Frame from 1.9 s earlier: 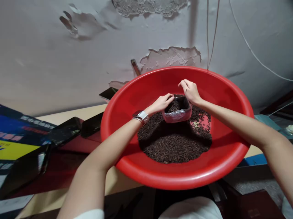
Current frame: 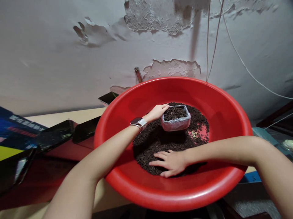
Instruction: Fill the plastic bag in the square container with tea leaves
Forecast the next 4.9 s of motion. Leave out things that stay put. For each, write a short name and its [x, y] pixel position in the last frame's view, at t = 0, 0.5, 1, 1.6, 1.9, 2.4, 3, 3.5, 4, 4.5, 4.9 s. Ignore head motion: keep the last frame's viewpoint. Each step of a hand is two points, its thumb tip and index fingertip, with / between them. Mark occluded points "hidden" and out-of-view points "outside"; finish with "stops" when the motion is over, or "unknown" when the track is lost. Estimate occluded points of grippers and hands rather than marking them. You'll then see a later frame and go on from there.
left hand: [170, 106]/[168, 112] [170, 106]/[166, 112] [169, 106]/[166, 112] [166, 103]/[167, 112] [169, 102]/[173, 104] [179, 117]/[185, 115] [169, 107]/[171, 109] [169, 107]/[170, 110] [166, 100]/[170, 108] [172, 103]/[175, 106] [169, 102]/[171, 103]
right hand: [159, 179]/[148, 163] [160, 179]/[159, 163] [156, 153]/[158, 146] [166, 123]/[161, 113] [174, 96]/[171, 101] [186, 82]/[185, 91] [166, 155]/[164, 147] [166, 155]/[166, 150] [165, 108]/[167, 108] [186, 86]/[188, 93] [179, 107]/[184, 114]

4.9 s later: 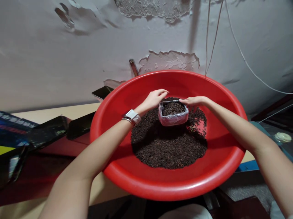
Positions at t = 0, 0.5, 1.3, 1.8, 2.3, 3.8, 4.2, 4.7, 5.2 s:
translucent plastic bag: [174, 116] [172, 104] [173, 97] [171, 93] [172, 97] [175, 100] [168, 101] stops
left hand: [167, 97]/[169, 98] [165, 95]/[157, 102] [157, 90]/[150, 94] [153, 83]/[148, 87] [157, 94]/[150, 100] [169, 105]/[164, 111] [157, 83]/[156, 88] [146, 74]/[147, 78] [142, 72]/[144, 75]
right hand: [177, 102]/[182, 109] [180, 96]/[183, 95] [185, 83]/[186, 84] [187, 77]/[187, 79] [185, 96]/[186, 89] [169, 155]/[165, 145] [161, 163]/[159, 145] [160, 155]/[163, 151] [152, 99]/[161, 106]

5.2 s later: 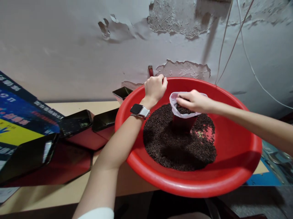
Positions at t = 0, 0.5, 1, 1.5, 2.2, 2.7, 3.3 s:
left hand: [165, 78]/[164, 81] [165, 80]/[164, 82] [167, 82]/[166, 83] [170, 82]/[169, 85] [171, 82]/[170, 84] [170, 84]/[168, 86] [169, 84]/[169, 86]
right hand: [174, 102]/[179, 108] [181, 94]/[180, 95] [164, 149]/[161, 144] [159, 134]/[156, 133] [162, 148]/[162, 149] [175, 106]/[179, 110] [181, 91]/[183, 92]

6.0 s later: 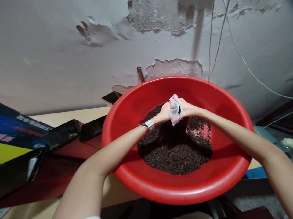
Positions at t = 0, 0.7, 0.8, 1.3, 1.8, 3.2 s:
translucent plastic bag: [175, 109] [172, 107] [175, 107] [179, 106] [179, 111] [189, 113]
left hand: [181, 113]/[180, 107] [176, 107]/[177, 108] [177, 105]/[180, 105] [181, 112]/[179, 111] [181, 110]/[178, 113] [181, 122]/[186, 113]
right hand: [173, 121]/[169, 105] [174, 115]/[173, 107] [175, 109]/[170, 98] [175, 101]/[176, 104] [179, 109]/[175, 108] [232, 148]/[229, 144]

